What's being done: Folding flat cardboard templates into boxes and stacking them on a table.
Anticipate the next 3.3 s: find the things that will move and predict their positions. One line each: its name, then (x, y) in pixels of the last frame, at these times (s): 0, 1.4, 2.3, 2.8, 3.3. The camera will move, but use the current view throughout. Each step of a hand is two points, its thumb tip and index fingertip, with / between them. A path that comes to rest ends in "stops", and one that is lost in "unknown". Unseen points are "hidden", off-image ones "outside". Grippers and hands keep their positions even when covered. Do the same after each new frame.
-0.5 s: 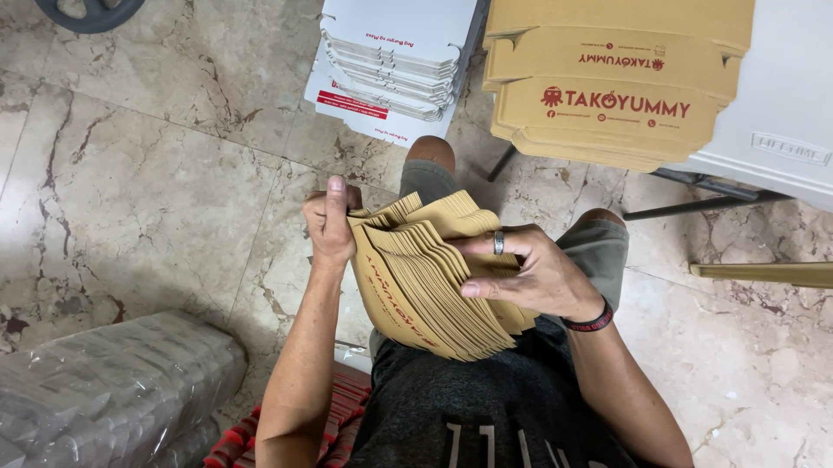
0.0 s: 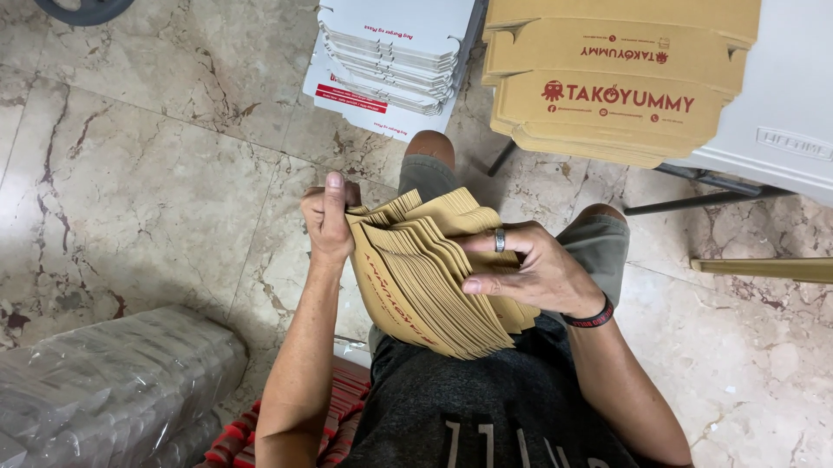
thick stack of brown cardboard templates: (429, 278) (431, 280) (436, 308) (428, 310) (352, 327)
thin batch of brown cardboard templates: hidden hidden (509, 257) (500, 254) (623, 84)
left hand: (335, 178)/(352, 224) (340, 180)/(357, 226) (379, 287)/(410, 244) (374, 264)/(392, 227) (275, 261)/(288, 323)
right hand: (469, 289)/(450, 244) (465, 288)/(450, 251) (499, 284)/(492, 272) (501, 300)/(490, 284) (717, 208)/(749, 142)

